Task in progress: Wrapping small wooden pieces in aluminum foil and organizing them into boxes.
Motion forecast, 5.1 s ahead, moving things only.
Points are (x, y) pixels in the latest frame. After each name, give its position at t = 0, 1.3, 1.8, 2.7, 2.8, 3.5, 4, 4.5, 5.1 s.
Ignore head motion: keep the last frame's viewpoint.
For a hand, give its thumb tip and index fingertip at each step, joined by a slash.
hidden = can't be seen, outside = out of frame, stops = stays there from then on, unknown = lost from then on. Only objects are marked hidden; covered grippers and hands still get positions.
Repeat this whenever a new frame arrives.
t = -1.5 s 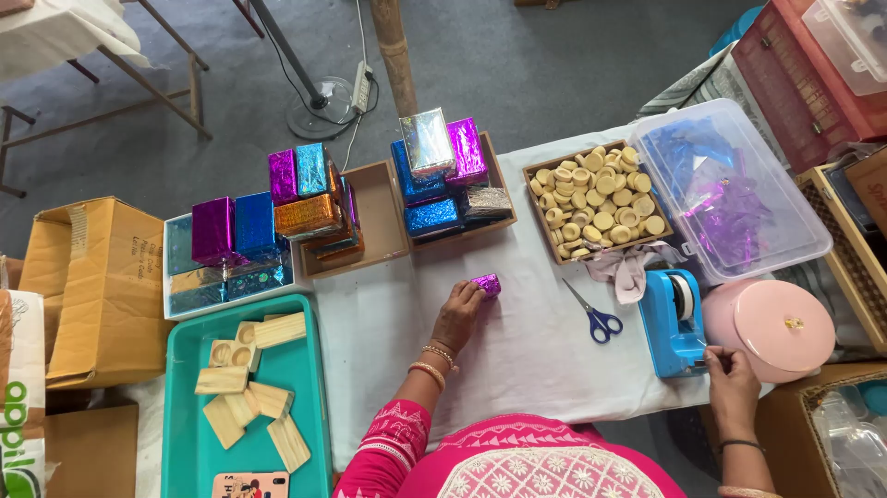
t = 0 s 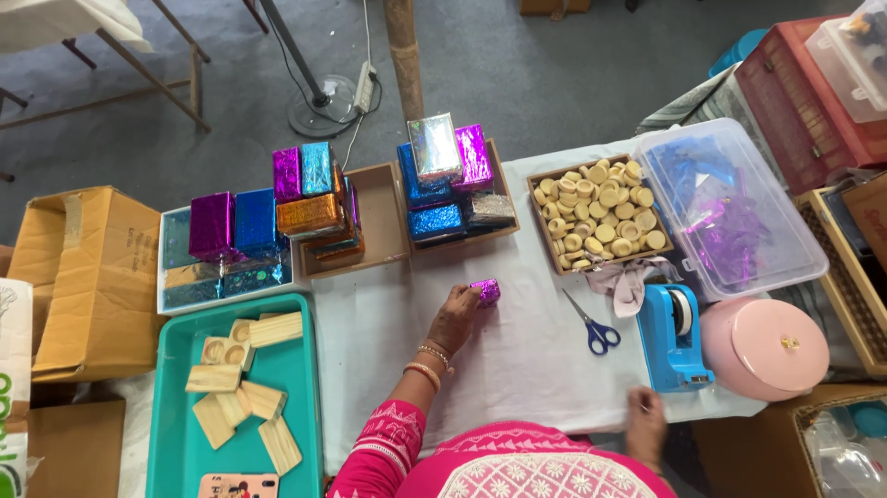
small purple foil-wrapped block: (485, 292) (483, 284) (482, 286) (452, 309) (449, 308) (372, 220) (375, 223) (385, 233) (384, 240)
left hand: (473, 302)/(479, 290) (476, 299)/(478, 288) (478, 302)/(476, 276) (463, 335)/(430, 305) (459, 332)/(430, 307) (388, 241)/(355, 223) (386, 236)/(362, 229) (384, 232)/(373, 211) (495, 441)/(491, 438)
right hand: (633, 392)/(633, 391) (483, 290)/(497, 276) (526, 327)/(532, 318) (530, 325)/(534, 318) (530, 326)/(533, 318) (530, 330)/(533, 320) (530, 331)/(534, 322) (531, 331)/(534, 322) (537, 342)/(539, 330)

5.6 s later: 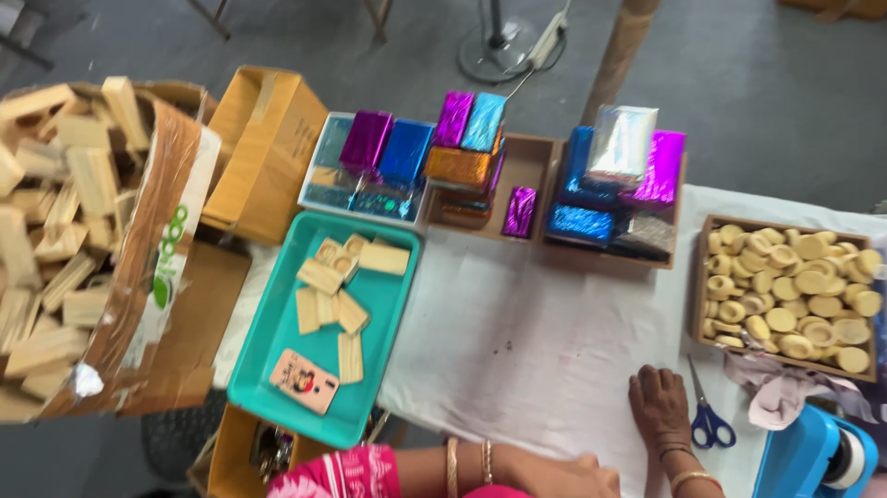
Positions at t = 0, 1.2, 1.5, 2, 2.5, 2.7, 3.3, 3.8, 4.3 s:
wooden two-well holder with swivel lid: (349, 335) (352, 315) (354, 311) (365, 314) (445, 300) (502, 317) (575, 377) (594, 384) (600, 379)
pale pink cloth: (779, 387) (779, 387) (779, 387) (779, 387) (751, 356) (748, 343) (607, 324) (608, 331) (599, 354)
right hand: (632, 380)/(639, 374) (636, 378)/(643, 372) (635, 380)/(643, 372) (629, 382)/(634, 375) (705, 377)/(732, 360) (709, 356)/(732, 344) (628, 352)/(628, 339) (606, 363)/(608, 348) (596, 374)/(605, 364)

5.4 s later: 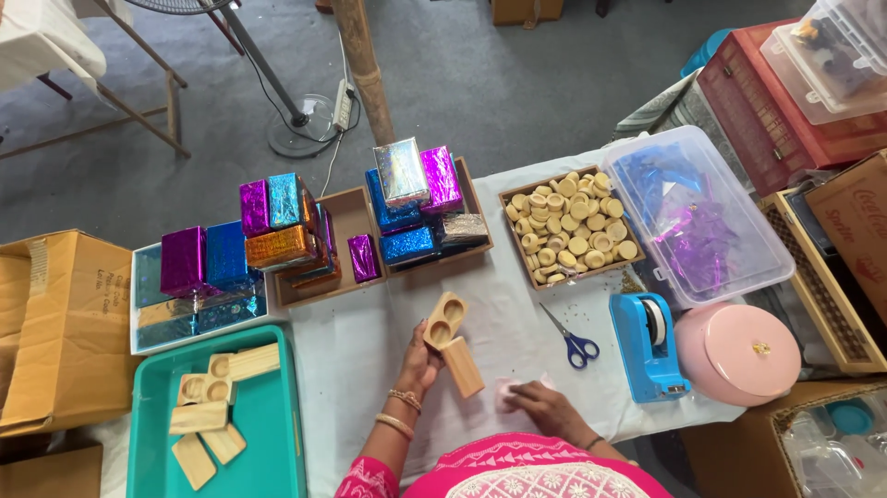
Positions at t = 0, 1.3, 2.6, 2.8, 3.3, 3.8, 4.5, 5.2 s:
wooden two-well holder with swivel lid: (452, 342) (441, 328) (452, 315) stops
pale pink cloth: (517, 393) (569, 323) (483, 365) (485, 372) (531, 334) (548, 330) (550, 337) (542, 338)
small round wooden cup: hidden (592, 251) hidden hidden (457, 375) (442, 352) (468, 302) (468, 302)
left hand: (423, 320)/(437, 319) (452, 370)/(451, 358) (495, 388)/(468, 359) (486, 397)/(473, 365) (468, 380)/(448, 360) (453, 358)/(435, 346) (463, 310)/(457, 298) (533, 250)/(543, 233)
right hand: (522, 409)/(505, 399) (583, 254)/(590, 252) (489, 393)/(484, 381) (486, 389)/(484, 384) (559, 337)/(547, 325) (549, 347)/(542, 333) (543, 364)/(540, 349) (541, 368)/(539, 356)

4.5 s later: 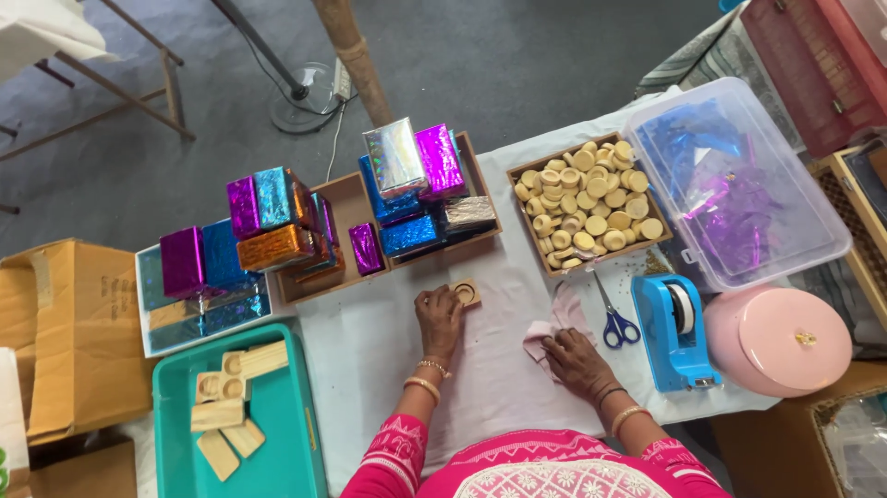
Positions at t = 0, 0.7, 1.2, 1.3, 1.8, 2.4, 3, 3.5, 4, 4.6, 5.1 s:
wooden two-well holder with swivel lid: (463, 296) (463, 296) (463, 296) (463, 296) (463, 296) (463, 296) (463, 296) (463, 296) (463, 296) (463, 296) (453, 316)
pale pink cloth: (554, 329) (545, 331) (541, 332) (540, 333) (541, 330) (546, 331) (542, 333) (497, 365) (491, 389) (526, 323) (545, 306)
small round wooden cup: hidden hidden hidden hidden hidden hidden (537, 273) (486, 392) (477, 405) (444, 308) (442, 306)
left hand: (462, 304)/(455, 293) (532, 239)/(542, 220) (568, 227)/(576, 212) (571, 238)/(576, 220) (563, 219)/(558, 217) (568, 212)/(577, 202) (533, 289)/(533, 263) (499, 397)/(482, 386) (489, 400)/(473, 391) (453, 315)/(448, 295) (458, 342)/(438, 312)
right hand: (548, 358)/(545, 343) (546, 362)/(544, 349) (544, 362)/(541, 352) (543, 363)/(540, 352) (543, 360)/(542, 347) (546, 365)/(545, 351) (551, 358)/(543, 344) (508, 373)/(505, 367) (491, 391)/(491, 385) (532, 333)/(540, 304) (551, 325)/(549, 305)

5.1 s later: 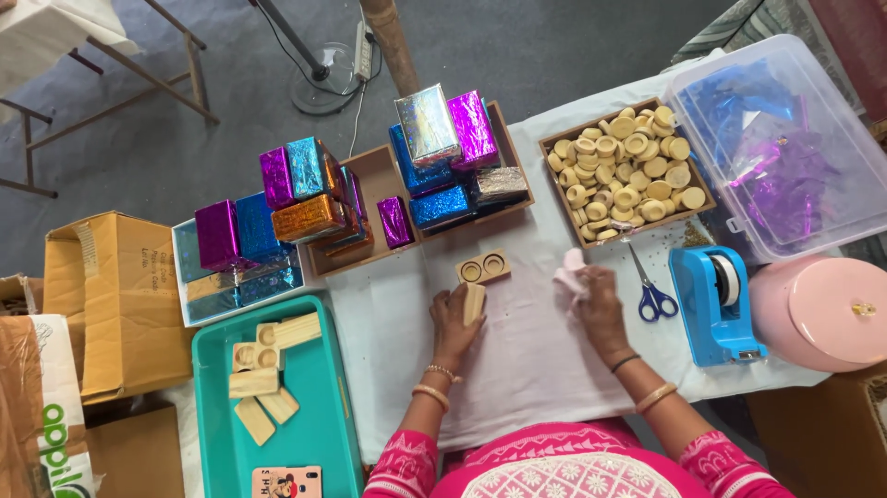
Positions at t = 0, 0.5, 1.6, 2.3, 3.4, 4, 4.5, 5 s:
wooden two-well holder with swivel lid: (478, 284) (476, 283) (472, 286) (471, 288) (454, 301) stops
pale pink cloth: (571, 278) (506, 334) (634, 254) (607, 305) (607, 305) (607, 305) hidden hidden
left hand: (481, 312)/(462, 281) (474, 323)/(459, 284) (470, 325)/(456, 287) (461, 327)/(451, 293) (461, 361)/(460, 336) outside outside outside
right hand: (577, 295)/(576, 275) (523, 337)/(499, 318) (629, 270)/(631, 248) (506, 291)/(502, 256) (522, 361)/(507, 337) (524, 353)/(513, 329) (534, 337)/(529, 319) (545, 341)/(537, 317)

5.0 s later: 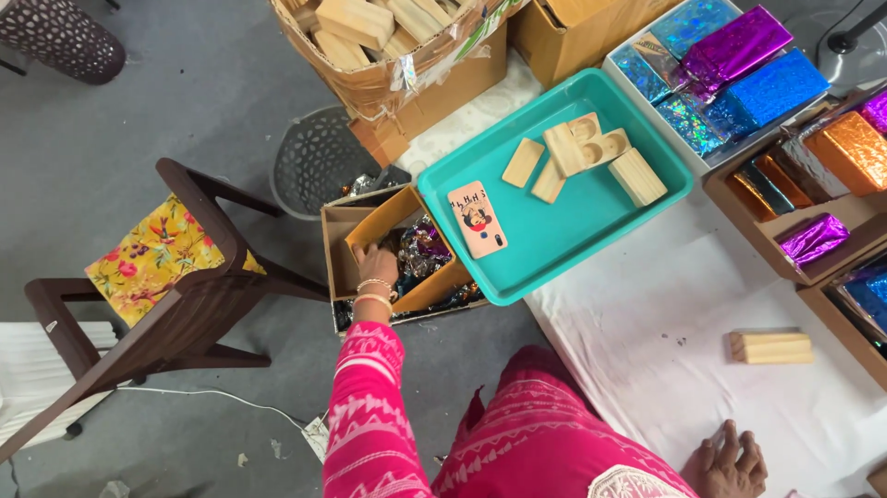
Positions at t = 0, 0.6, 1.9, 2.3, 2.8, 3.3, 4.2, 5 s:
crinkled copper foil sheet: hidden hidden (385, 304) (402, 304) (419, 301) (434, 271) (575, 320) (650, 377)
orange cardboard box of foil scraps: (405, 252) (405, 252) (409, 277) (399, 272) (396, 270) (396, 270) (395, 264) (398, 254)
left hand: (386, 263)/(386, 265) (404, 271)/(414, 263) (385, 329)/(368, 311) (399, 323)/(387, 299) (387, 287)/(390, 269) (412, 277)/(419, 265) (422, 289)/(416, 264) (415, 281)/(403, 251)
right hand: (705, 442)/(730, 428) (708, 441)/(733, 425) (437, 311)/(430, 306) (427, 301)/(413, 277) (438, 304)/(426, 289) (449, 274)/(442, 269) (603, 337)/(595, 326) (678, 399)/(674, 382)

